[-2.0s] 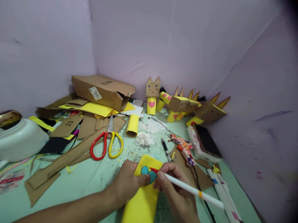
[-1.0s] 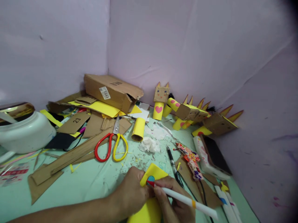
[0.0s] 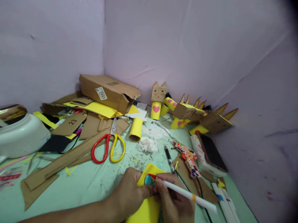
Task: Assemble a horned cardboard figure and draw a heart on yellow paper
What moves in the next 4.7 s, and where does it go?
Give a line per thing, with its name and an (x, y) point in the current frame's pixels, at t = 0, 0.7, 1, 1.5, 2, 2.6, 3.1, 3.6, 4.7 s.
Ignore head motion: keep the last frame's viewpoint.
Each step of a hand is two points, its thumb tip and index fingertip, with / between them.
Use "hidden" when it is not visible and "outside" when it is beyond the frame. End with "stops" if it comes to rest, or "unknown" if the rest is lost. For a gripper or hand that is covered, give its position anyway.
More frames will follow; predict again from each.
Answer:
white marker with red tip: (183, 192) (185, 195) (184, 198) (186, 198) (188, 194) (191, 193) (185, 212) (172, 214) hidden
left hand: (163, 188)/(150, 194) (164, 184)/(155, 190) (161, 184)/(152, 189) (160, 184)/(152, 189) (161, 184)/(151, 190) (161, 182)/(155, 187) (158, 180)/(151, 188) (155, 178)/(148, 186) (155, 178)/(150, 188)
right hand: (158, 181)/(155, 180) (160, 182)/(157, 180) (160, 184)/(157, 184) (161, 185)/(158, 185) (163, 182)/(160, 183) (167, 179)/(162, 181) (166, 189)/(160, 187) (162, 195)/(157, 190) unknown

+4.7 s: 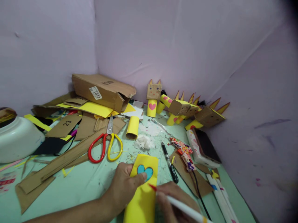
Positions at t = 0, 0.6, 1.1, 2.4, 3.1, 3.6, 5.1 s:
folded yellow paper: (142, 193) (146, 201) (146, 211) outside stops
white marker with red tip: hidden (177, 185) (177, 183) (167, 214) stops
blue heart cutout: (145, 173) (150, 181) (148, 189) (141, 193) stops
left hand: (152, 173)/(147, 183) (159, 183)/(155, 190) (151, 181)/(151, 180) (144, 188)/(143, 185) stops

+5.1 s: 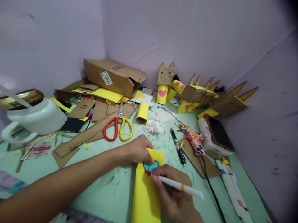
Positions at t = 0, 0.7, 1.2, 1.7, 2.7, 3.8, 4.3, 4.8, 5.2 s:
folded yellow paper: (148, 188) (148, 188) (148, 189) (148, 188) (147, 188) (149, 187) (150, 187) (153, 179) (162, 162)
white marker with red tip: (174, 184) (180, 185) (174, 183) (184, 184) (175, 191) (199, 180) (180, 181) (196, 170) (185, 164)
blue heart cutout: (151, 167) (151, 166) (151, 168) (151, 168) (151, 167) (152, 167) (152, 167) (152, 157) (163, 146)
left hand: (153, 164)/(151, 160) (153, 163)/(152, 161) (153, 164)/(151, 161) (154, 165)/(152, 161) (153, 164)/(152, 162) (155, 164)/(154, 163) (155, 164)/(154, 162) (156, 155)/(154, 154) (156, 141)/(153, 135)
right hand: (155, 178)/(151, 179) (159, 177)/(156, 181) (154, 177)/(152, 180) (161, 178)/(159, 183) (155, 181)/(151, 178) (176, 170)/(171, 179) (162, 176)/(159, 183) (181, 156)/(178, 150) (166, 160)/(168, 146)

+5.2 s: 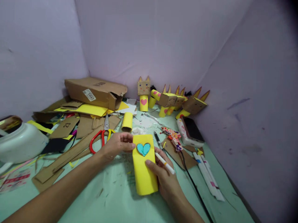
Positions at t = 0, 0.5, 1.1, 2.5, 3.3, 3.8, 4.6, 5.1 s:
folded yellow paper: (145, 164) (153, 155) (148, 157) (154, 147) (145, 155) (142, 157) (141, 166) (135, 162)
white marker with red tip: (163, 161) (168, 163) (166, 161) (172, 159) (165, 163) (162, 165) (164, 166) (167, 162)
blue heart cutout: (143, 149) (140, 159) hidden (137, 172) hidden hidden hidden hidden
left hand: (138, 146)/(136, 141) (143, 150)/(139, 142) (149, 156)/(148, 151) (140, 152)/(139, 156) (136, 143)/(142, 144) (137, 146)/(144, 142) (133, 144)/(152, 152) (130, 142)/(147, 148)
right hand: (147, 161)/(149, 149) (154, 155)/(165, 143) (151, 155)/(159, 143) (157, 155)/(165, 141) (150, 162)/(156, 144) (148, 166)/(153, 145) (147, 167)/(152, 148) (154, 160)/(158, 145)

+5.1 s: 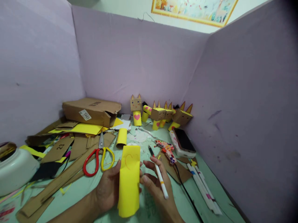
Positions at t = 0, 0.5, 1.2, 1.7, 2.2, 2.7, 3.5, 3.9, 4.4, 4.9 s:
folded yellow paper: (129, 180) (129, 185) (130, 185) (128, 191) (130, 193) (126, 198) (131, 181) (131, 188) (131, 184) (131, 180)
white marker with red tip: (160, 177) (178, 179) (158, 156) (150, 161) (149, 162) (144, 167) (156, 159) (153, 165) (163, 169) (159, 164)
left hand: (124, 159)/(141, 164) (128, 165)/(145, 177) (131, 165)/(146, 180) (133, 170)/(146, 187) (134, 180)/(145, 187) (134, 188)/(143, 183) (140, 179)/(139, 173) (141, 179)/(140, 178) (137, 181)/(141, 172) (138, 175)/(141, 170)
right hand: (147, 176)/(151, 160) (169, 163)/(166, 156) (148, 153)/(149, 149) (142, 171)/(141, 155) (141, 165)/(139, 155) (135, 175)/(135, 161) (146, 155)/(151, 151) (141, 162)/(149, 160) (155, 161)/(150, 164) (145, 160)/(147, 161)

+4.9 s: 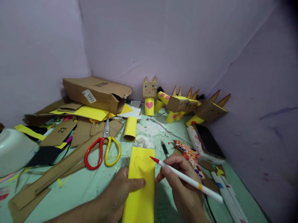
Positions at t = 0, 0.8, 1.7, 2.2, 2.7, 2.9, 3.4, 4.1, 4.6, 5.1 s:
folded yellow paper: (141, 186) (143, 190) (143, 191) (143, 191) (143, 191) (143, 191) (143, 191) (142, 188) (137, 166) (138, 172)
white marker with red tip: (185, 178) (182, 171) (183, 171) (184, 173) (177, 173) (173, 173) (172, 172) (183, 164) (193, 166) (195, 165)
left hand: (151, 183)/(154, 173) (154, 185)/(154, 173) (152, 185)/(154, 173) (153, 185)/(154, 175) (153, 185)/(156, 175) (152, 185)/(156, 175) (153, 184)/(156, 174) (152, 180)/(151, 171) (146, 161)/(143, 153) (147, 165)/(144, 157)
right hand: (162, 166)/(164, 167) (162, 162)/(159, 168) (162, 163)/(159, 164) (160, 164)/(158, 166) (161, 167)/(154, 168) (158, 168)/(152, 172) (157, 169)/(152, 172) (173, 158)/(165, 162) (185, 160)/(177, 159) (189, 157)/(180, 160)

